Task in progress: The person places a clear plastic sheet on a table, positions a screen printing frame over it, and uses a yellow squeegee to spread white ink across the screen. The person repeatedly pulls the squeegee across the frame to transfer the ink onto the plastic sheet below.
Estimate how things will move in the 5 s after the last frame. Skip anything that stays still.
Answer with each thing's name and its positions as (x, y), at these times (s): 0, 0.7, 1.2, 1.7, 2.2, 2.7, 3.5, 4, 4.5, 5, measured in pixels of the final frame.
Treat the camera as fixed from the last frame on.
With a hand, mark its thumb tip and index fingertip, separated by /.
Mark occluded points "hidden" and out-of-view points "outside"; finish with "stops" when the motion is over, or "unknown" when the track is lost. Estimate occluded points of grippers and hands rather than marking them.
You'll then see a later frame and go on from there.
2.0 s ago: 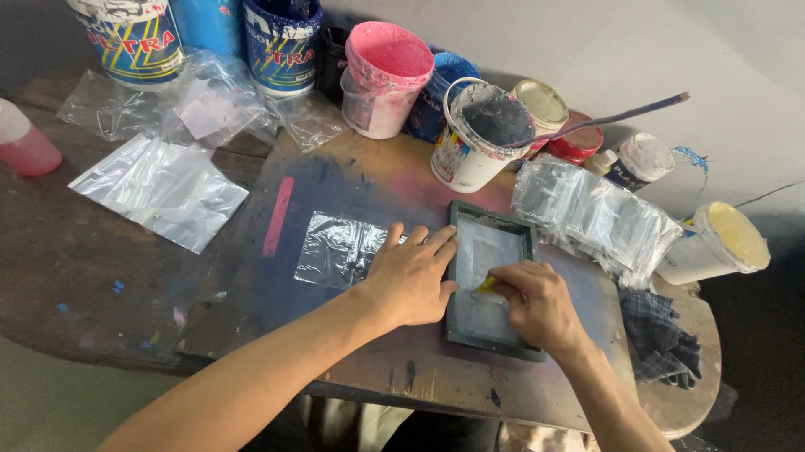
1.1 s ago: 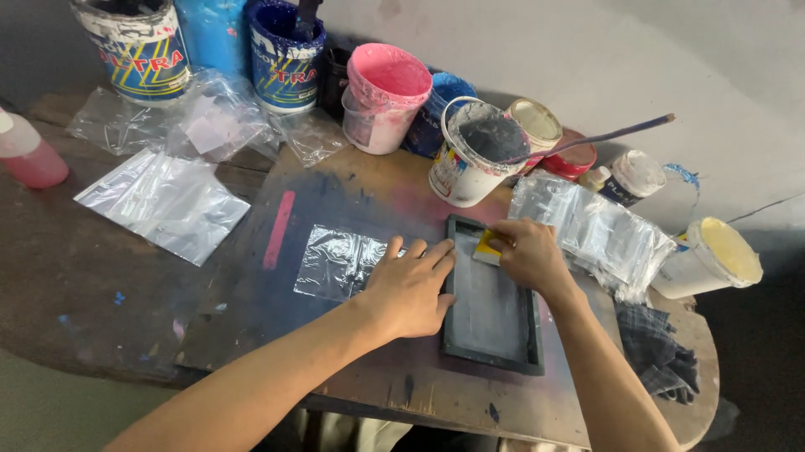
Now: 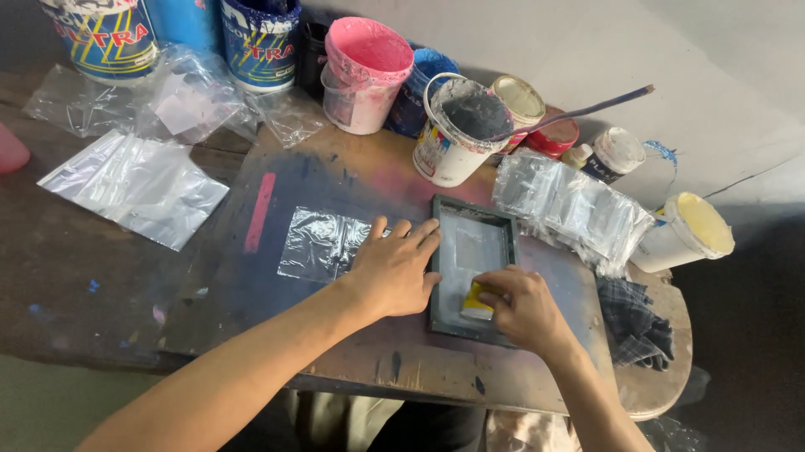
dark screen printing frame: (475, 272) (475, 273) (478, 272) (479, 271) (481, 268) (481, 267) (499, 257) (492, 252) (429, 238) (418, 243)
yellow squeegee: (478, 301) (521, 284) (517, 288) (519, 289) (519, 289) (522, 289) (543, 283) (536, 275) (473, 254) (464, 263)
left hand: (440, 275)/(437, 235) (435, 279)/(435, 233) (437, 276)/(438, 232) (416, 276)/(440, 231) (417, 277)/(443, 206) (415, 276)/(444, 204) (406, 281)/(440, 205) (426, 220)/(418, 233) (384, 232)/(363, 222) (369, 235)/(354, 223)
right hand: (479, 293)/(474, 282) (528, 280)/(533, 274) (520, 295)/(528, 288) (518, 310)/(515, 311) (521, 309)/(519, 299) (522, 310)/(521, 299) (544, 305)/(545, 291) (539, 299)/(539, 287) (478, 278)/(484, 270) (523, 273)/(515, 260)

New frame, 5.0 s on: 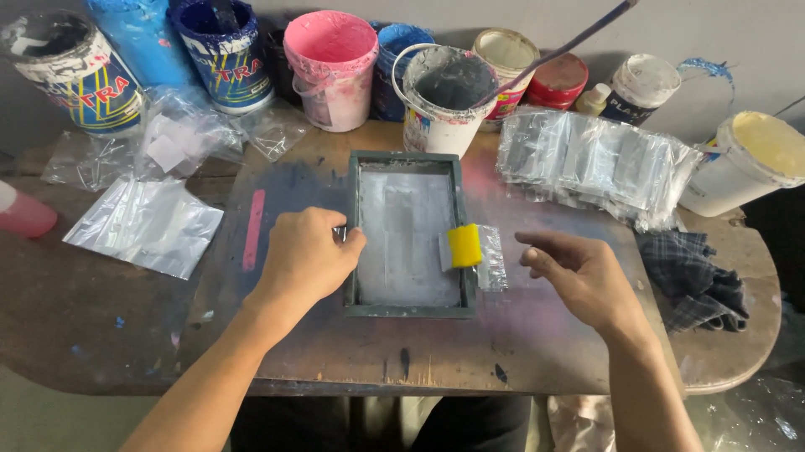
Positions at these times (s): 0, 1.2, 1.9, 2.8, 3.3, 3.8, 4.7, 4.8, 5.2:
dark screen printing frame: (407, 235) (423, 241) stops
left hand: (351, 236)/(339, 226) (374, 236)/(361, 226) (375, 235)/(364, 226) (376, 240)/(363, 228) (379, 240)/(365, 219) stops
right hand: (523, 249)/(518, 235) (503, 279)/(500, 244) stops

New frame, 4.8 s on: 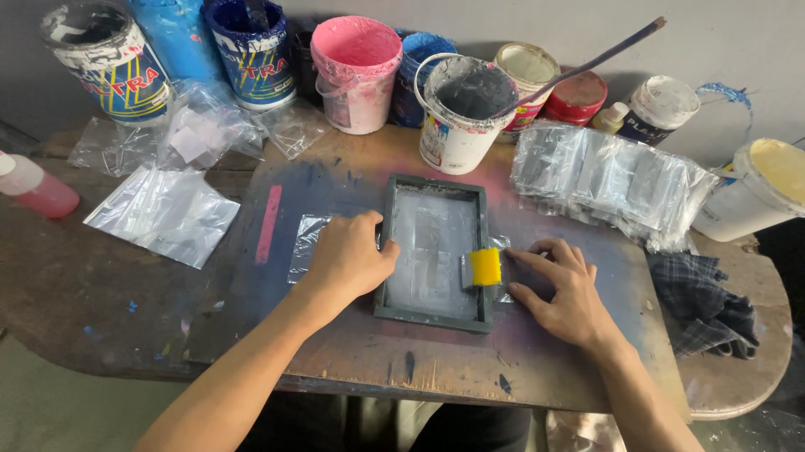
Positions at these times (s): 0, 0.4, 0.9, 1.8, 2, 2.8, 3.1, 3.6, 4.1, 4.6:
left hand: (390, 245)/(377, 225) (393, 248)/(379, 226) (391, 247)/(379, 227) (394, 247)/(380, 227) (393, 247)/(380, 226) (393, 249)/(379, 226) (390, 248)/(381, 206) (385, 245)/(389, 215) stops

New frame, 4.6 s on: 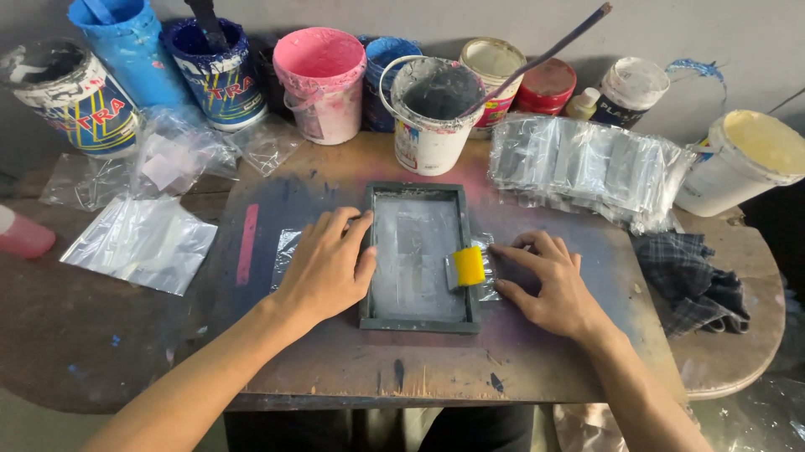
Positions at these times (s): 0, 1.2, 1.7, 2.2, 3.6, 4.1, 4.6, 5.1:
yellow squeegee: (465, 267) (459, 263) (412, 215) (413, 215) (413, 290) (412, 199) (408, 207) (409, 255)
right hand: (497, 286)/(494, 251) (475, 256)/(483, 271) (422, 207)/(422, 201) (419, 216)/(415, 213) (427, 289)/(422, 288) (419, 198)/(413, 192) (414, 208)/(412, 204) (417, 254)/(416, 256)

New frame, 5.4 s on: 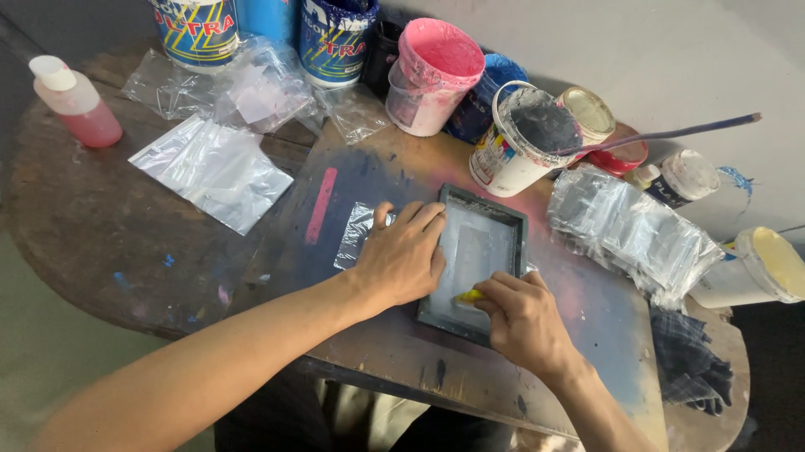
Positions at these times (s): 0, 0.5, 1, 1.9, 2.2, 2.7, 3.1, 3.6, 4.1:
yellow squeegee: (469, 299) (503, 250) (485, 212) (473, 268) (472, 293) (508, 256) (481, 216) (476, 265) (493, 277)
right hand: (486, 297)/(476, 299) (509, 252)/(505, 250) (488, 214)/(488, 206) (480, 271)/(480, 272) (477, 294)/(477, 297) (510, 262)/(513, 256) (485, 219)/(490, 207) (479, 265)/(480, 266) (501, 279)/(498, 282)

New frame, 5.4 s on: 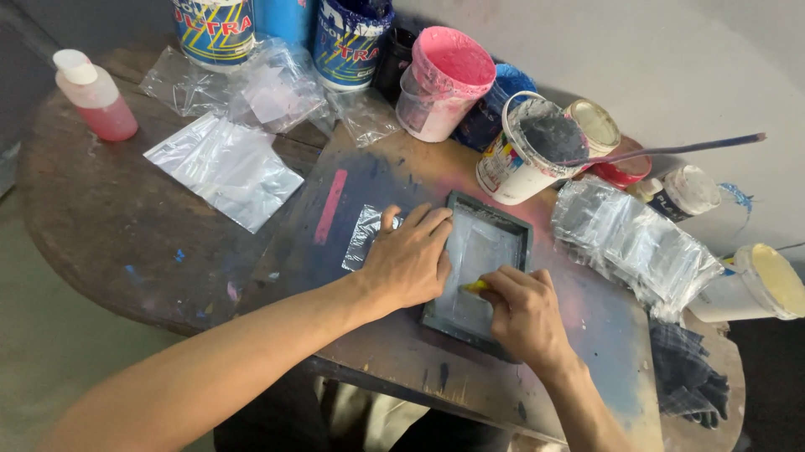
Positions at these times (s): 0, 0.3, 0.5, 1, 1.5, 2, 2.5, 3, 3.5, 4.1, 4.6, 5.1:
yellow squeegee: (473, 289) (485, 294) (508, 251) (480, 221) (474, 252) (469, 298) (503, 253) (485, 231) (474, 280) (478, 297) (489, 219) (484, 240)
right hand: (481, 292)/(478, 287) (496, 295)/(489, 299) (518, 256)/(519, 251) (484, 224)/(492, 221) (479, 253)/(484, 253) (490, 299)/(479, 305) (510, 255)/(512, 252) (485, 234)/(490, 229) (477, 284)/(482, 282) (493, 304)/(487, 306) (492, 224)/(496, 214) (488, 245)/(493, 241)

